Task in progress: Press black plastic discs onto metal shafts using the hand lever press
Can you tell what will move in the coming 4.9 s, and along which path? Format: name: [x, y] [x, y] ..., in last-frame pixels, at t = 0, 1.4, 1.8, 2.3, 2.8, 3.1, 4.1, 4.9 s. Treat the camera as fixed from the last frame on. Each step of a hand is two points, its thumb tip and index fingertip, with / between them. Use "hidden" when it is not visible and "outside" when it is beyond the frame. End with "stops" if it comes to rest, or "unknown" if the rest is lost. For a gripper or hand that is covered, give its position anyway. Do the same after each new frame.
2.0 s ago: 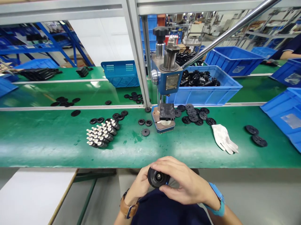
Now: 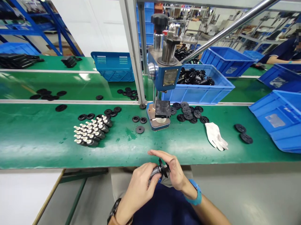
metal shaft fitted with black discs: [159, 170] [154, 174] [155, 174] [157, 166] [158, 104] [161, 103] stops
press lever with red knob: [230, 30] [230, 30] [230, 30] [230, 30] [230, 30] [230, 30] [248, 33] [248, 55]
left hand: [157, 172]/[158, 172] [156, 171]/[158, 172] [157, 172]/[157, 173] [154, 164]/[154, 159] [162, 102]/[159, 102] [165, 102]/[164, 102] [165, 100]/[163, 104] [166, 100]/[165, 101]
right hand: [174, 161]/[150, 153] [155, 198]/[149, 162] [155, 197]/[149, 161] [161, 176]/[157, 152] [171, 153]/[168, 141] [207, 122]/[214, 103] unknown

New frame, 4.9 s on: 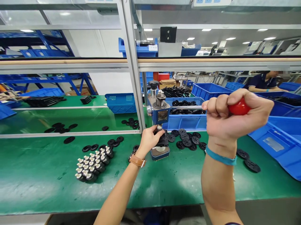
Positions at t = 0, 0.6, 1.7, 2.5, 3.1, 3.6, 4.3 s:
metal shaft fitted with black discs: [159, 132] [159, 133] [159, 133] [155, 159] [155, 175] [190, 141] hidden
press lever with red knob: [203, 108] [202, 118] [197, 127] [201, 86] stops
left hand: [163, 130]/[162, 131] [163, 131]/[162, 130] [163, 132]/[163, 131] [148, 151]/[154, 151] [151, 167]/[155, 168] [148, 177]/[152, 176] [91, 175]/[90, 176]
right hand: [250, 92]/[234, 109] [243, 117]/[231, 131] [233, 142]/[225, 150] [176, 168]/[173, 152] [162, 182]/[164, 162] [195, 133]/[192, 138] [187, 166]/[185, 164]

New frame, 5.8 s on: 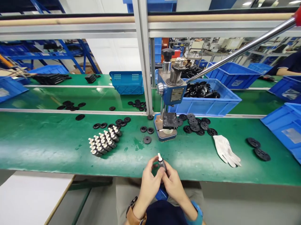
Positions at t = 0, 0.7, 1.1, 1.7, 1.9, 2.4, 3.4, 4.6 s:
metal shaft with white tip: [162, 164] [162, 170] [164, 172] [163, 172] [163, 173] [166, 172] [164, 173] [158, 175]
left hand: [162, 164]/[160, 156] [164, 173]/[163, 166] [165, 175]/[165, 171] [165, 176]/[164, 173] [165, 176]/[164, 174] [167, 174]/[167, 174] [164, 166]/[163, 176] [158, 167]/[165, 171]
right hand: [159, 169]/[157, 157] [168, 171]/[164, 161] [169, 172]/[166, 166] [170, 174]/[165, 168] [170, 175]/[165, 168] [171, 174]/[166, 169] [167, 172]/[165, 171] [185, 131]/[189, 128]

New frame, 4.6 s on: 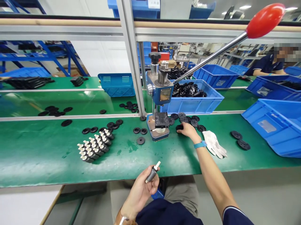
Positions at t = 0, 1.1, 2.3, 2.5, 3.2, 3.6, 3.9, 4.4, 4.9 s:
metal shaft with white tip: [152, 173] [152, 172] [155, 171] [155, 171] [152, 176] [154, 179] [156, 180] [159, 182] [148, 175]
large black plastic disc: [180, 128] [173, 144] [162, 158] [163, 160] [164, 165] [162, 173] [163, 176] [163, 176] [151, 171]
left hand: [152, 165]/[159, 169] [154, 163]/[155, 170] [157, 168]/[156, 173] [157, 168]/[156, 174] [156, 174]/[153, 179] [158, 182]/[155, 180] [157, 184]/[156, 180] [159, 185]/[158, 187] [149, 176]/[150, 175]
right hand: [177, 129]/[180, 127] [171, 147]/[172, 143] [165, 168]/[163, 159] [165, 169]/[165, 161] [169, 179]/[166, 164] [165, 189]/[158, 164] [164, 194]/[159, 165] [165, 196]/[161, 165] [153, 184]/[147, 159]

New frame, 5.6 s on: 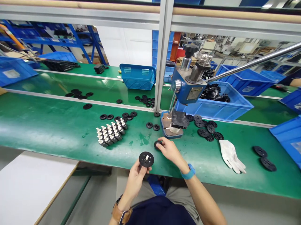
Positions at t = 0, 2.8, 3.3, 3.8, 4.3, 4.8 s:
metal shaft with white tip: [145, 164] hidden hidden [162, 185] [168, 183] [168, 181]
large black plastic disc: [146, 159] [163, 195] [163, 195] [168, 185] [174, 184] [174, 181]
small black plastic disc: [159, 145] [168, 196] [168, 197] [174, 184] [179, 185] [179, 182]
right hand: [157, 143]/[157, 142] [171, 207]/[157, 190] [172, 208]/[158, 192] [184, 201]/[172, 164] [186, 174]/[161, 168] [183, 177]/[164, 163]

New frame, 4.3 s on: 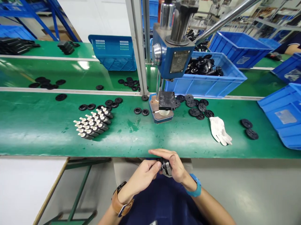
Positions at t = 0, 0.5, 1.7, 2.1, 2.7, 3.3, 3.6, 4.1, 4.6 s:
press lever with red knob: [228, 21] [228, 21] [228, 21] [228, 21] [228, 21] [228, 21] [228, 21] [228, 21] outside
metal shaft with white tip: [159, 166] [158, 164] [159, 175] [159, 174] [159, 172] [150, 134] [161, 93] [165, 92] [166, 91]
large black plastic disc: [164, 167] [163, 164] [159, 174] [159, 173] [160, 173] [161, 136] [165, 102] [167, 101] [167, 100]
small black plastic disc: [167, 167] [167, 164] [163, 176] [163, 174] [164, 173] [167, 136] hidden hidden hidden
left hand: [162, 161]/[160, 175] [163, 161]/[160, 173] [165, 170]/[167, 171] [164, 169]/[164, 173] [165, 171]/[164, 172] [157, 135]/[153, 132] [167, 93]/[165, 94] [169, 92]/[168, 94] [170, 92]/[168, 94]
right hand: [173, 157]/[150, 154] [170, 160]/[152, 149] [154, 186]/[152, 169] [155, 180]/[153, 169] [156, 179]/[154, 169] [179, 155]/[175, 136] [189, 139]/[186, 127] unknown

